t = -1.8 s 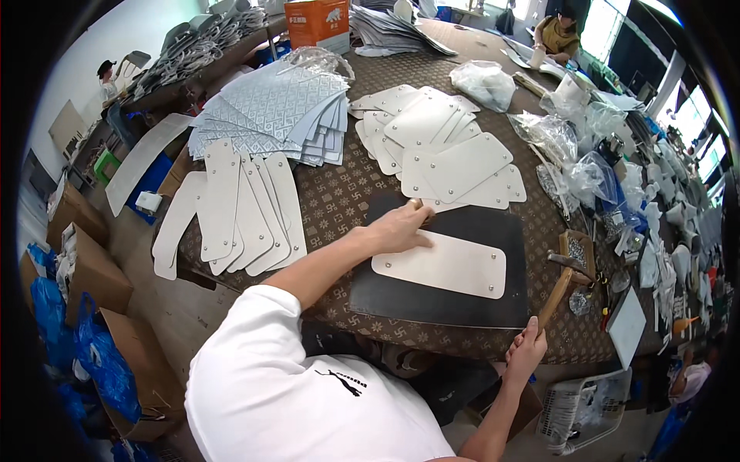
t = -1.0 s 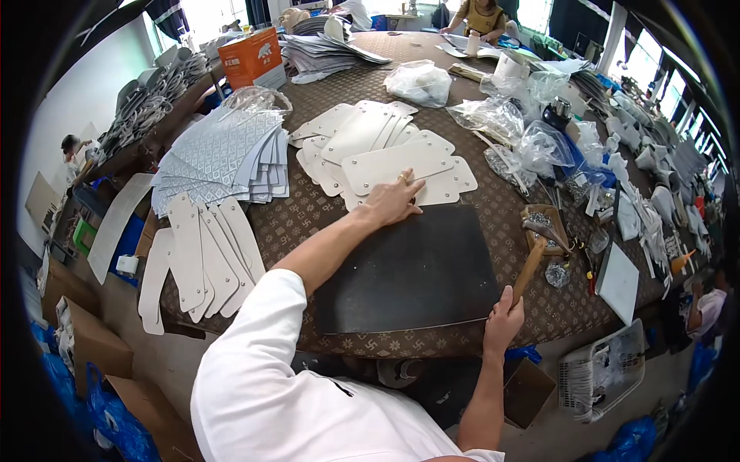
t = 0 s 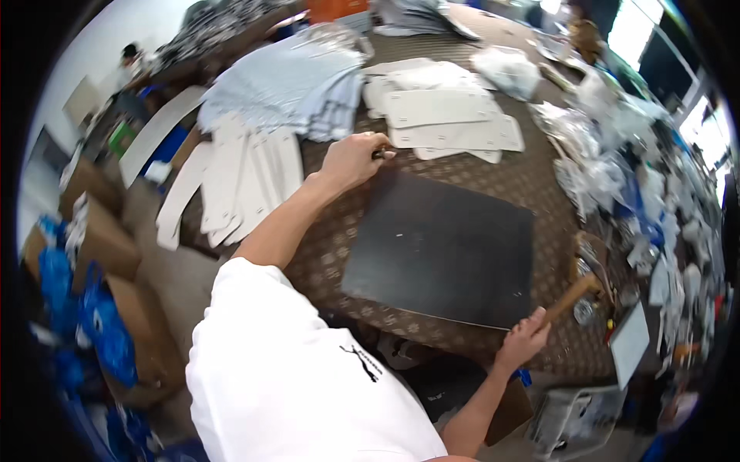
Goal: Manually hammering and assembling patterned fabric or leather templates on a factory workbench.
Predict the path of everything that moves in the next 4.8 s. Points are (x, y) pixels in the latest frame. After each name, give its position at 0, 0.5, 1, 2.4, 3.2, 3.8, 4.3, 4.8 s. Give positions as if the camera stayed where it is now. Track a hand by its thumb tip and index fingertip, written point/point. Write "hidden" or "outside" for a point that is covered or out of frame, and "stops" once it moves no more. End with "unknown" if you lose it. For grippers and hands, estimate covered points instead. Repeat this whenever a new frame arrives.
wooden-handled claw hammer: (572, 296) (572, 295) (568, 277) (518, 270) (476, 259) (577, 411) (588, 380) (651, 354)
small metal rivet punch: (378, 152) (270, 169) (198, 187) (398, 208) (410, 220) (400, 261) (493, 241) (515, 253)
cream panel with four studs: (223, 182) (223, 182) (224, 170) (444, 271) stops
left hand: (385, 157)/(382, 138) (235, 202)/(212, 202) (213, 188)/(208, 191) (403, 214)/(406, 204) (408, 237)/(412, 230) (394, 269)/(404, 265) (490, 248)/(495, 241) (516, 263)/(520, 258)
right hand: (543, 311)/(531, 320) (547, 309)/(542, 304) (544, 291)/(532, 300) (494, 310)/(482, 328) (451, 319)/(450, 335) (475, 371)/(472, 374) (535, 395)/(514, 398) (608, 383)/(583, 388)

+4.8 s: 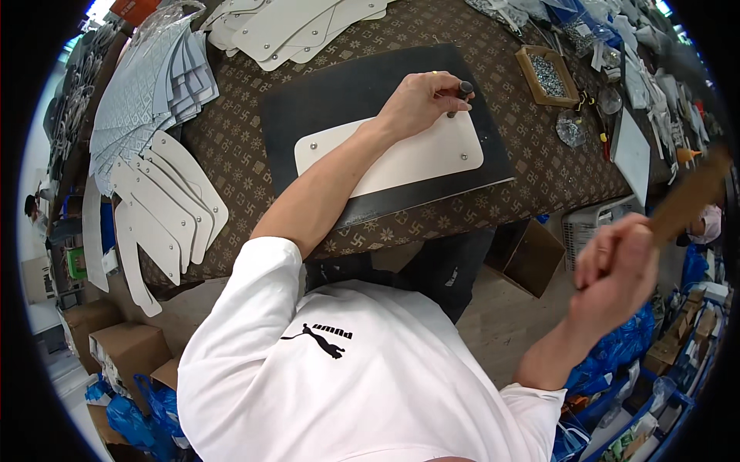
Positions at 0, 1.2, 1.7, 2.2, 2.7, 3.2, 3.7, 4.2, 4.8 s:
wooden-handled claw hammer: (691, 196) (563, 191) (550, 127) (557, 131) (559, 122) (560, 130) (554, 127) (561, 152) (489, 19)
small metal rivet punch: (460, 96) (491, 146) (339, 172) (222, 205) (162, 227) (154, 241) (160, 152) (289, 109) (294, 132)
cream panel with four studs: (391, 155) (391, 155) (391, 152) (308, 8) (319, 12) stops
cream panel with four studs: (147, 229) (147, 229) (147, 229) (147, 229) (147, 229) (166, 226) (233, 120) (368, 146) (368, 146)
left hand: (468, 107)/(470, 99) (483, 159)/(484, 148) (331, 173)/(317, 131) (247, 31)/(230, 22) (170, 211)/(155, 226) (166, 232)/(154, 245) (186, 145)/(180, 143) (301, 112)/(302, 105) (301, 136)/(300, 125)
right hand: (650, 240)/(619, 247) (543, 228)/(544, 246) (527, 147)/(524, 165) (537, 146)/(530, 165) (535, 137)/(530, 151) (538, 147)/(532, 164) (533, 146)/(528, 163) (531, 179)/(530, 205) (451, 165)/(456, 186)

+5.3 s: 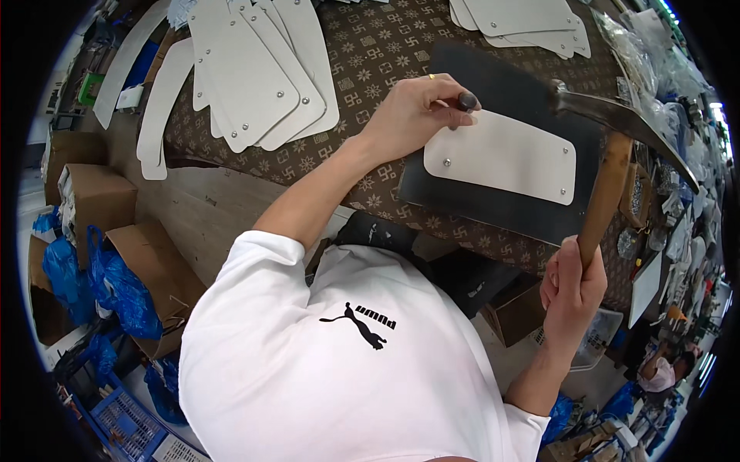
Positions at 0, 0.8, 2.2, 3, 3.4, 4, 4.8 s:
wooden-handled claw hammer: (608, 185) (625, 241) (656, 262) (614, 256) (623, 232) (621, 244) (623, 238)
small metal rivet punch: (462, 106) (469, 147) (581, 182) (563, 137) (435, 106) (442, 21) (198, 106)
cream panel with four studs: (502, 156) (502, 156) (502, 156) (502, 156) (491, 154) (508, 60) (522, 10)
left hand: (473, 122)/(475, 111) (467, 157)/(478, 149) (581, 188)/(584, 184) (573, 150)/(566, 143) (440, 135)/(441, 88) (458, 41)/(446, 22) (218, 98)/(193, 108)
right hand: (566, 237)/(557, 249) (580, 290)/(566, 302) (626, 281)/(612, 297) (589, 266)/(578, 278) (601, 236)/(592, 243) (598, 245)/(591, 247) (600, 235)/(592, 242)

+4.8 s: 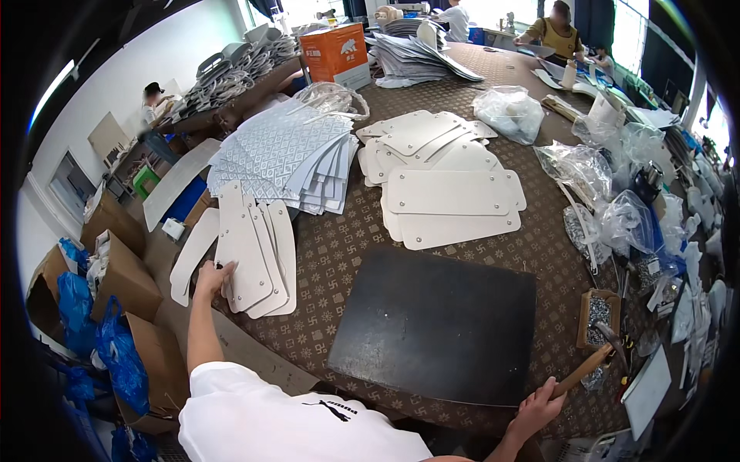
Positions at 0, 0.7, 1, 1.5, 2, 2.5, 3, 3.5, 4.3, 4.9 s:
wooden-handled claw hammer: (585, 367) (424, 143) (465, 235) (553, 352) (563, 368) (553, 362) (473, 332) (463, 333) (423, 379) (551, 425)
small metal rivet punch: (217, 266) (224, 262) (232, 256) (221, 243) (358, 265) (372, 259) (382, 291) (382, 291) (372, 333) (502, 329)
cream panel with four studs: (243, 261) (250, 254) (248, 256) (244, 245) (371, 301) (416, 344) stops
left hand: (231, 266)/(215, 265) (237, 262)/(227, 260) (245, 259)/(232, 252) (232, 245)/(223, 238) (365, 286)/(362, 270) (382, 273)/(387, 264) (383, 300)/(387, 290) (382, 305)/(385, 296) (370, 339)/(376, 331) (502, 339)/(504, 333)
right hand: (555, 376)/(547, 385) (415, 175)/(420, 193) (449, 272)/(453, 290) (519, 369)/(512, 379) (531, 375)/(522, 383) (521, 377)/(512, 391) (453, 380)/(449, 389) (434, 384)/(433, 397) (413, 419)/(418, 432) (509, 451)/outside

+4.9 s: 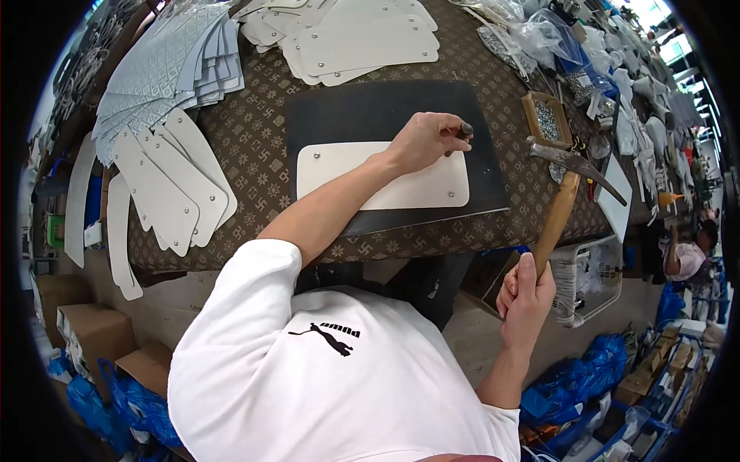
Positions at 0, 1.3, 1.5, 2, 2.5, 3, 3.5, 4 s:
wooden-handled claw hammer: (560, 213) (507, 230) (525, 213) (539, 160) (549, 168) (551, 171) (559, 169) (553, 173)
small metal rivet punch: (460, 136) (466, 189) (453, 168) outside (312, 146) (295, 21) (147, 220) (141, 237)
cream panel with four studs: (383, 176) (383, 176) (383, 176) (383, 176) (378, 183) (372, 34) (377, 24) (377, 24)
left hand: (465, 146)/(463, 140) (468, 198)/(468, 191) (460, 165)/(461, 155) outside (327, 182)/(315, 131) (319, 32)/(304, 29) (161, 199)/(145, 215) (152, 227)/(147, 230)
right hand: (533, 252)/(522, 273) (514, 279)/(518, 291) (506, 250)/(508, 267) (518, 172)/(515, 188) (522, 180)/(517, 195) (523, 181)/(517, 194) (530, 177)/(525, 189) (526, 181)/(522, 195)

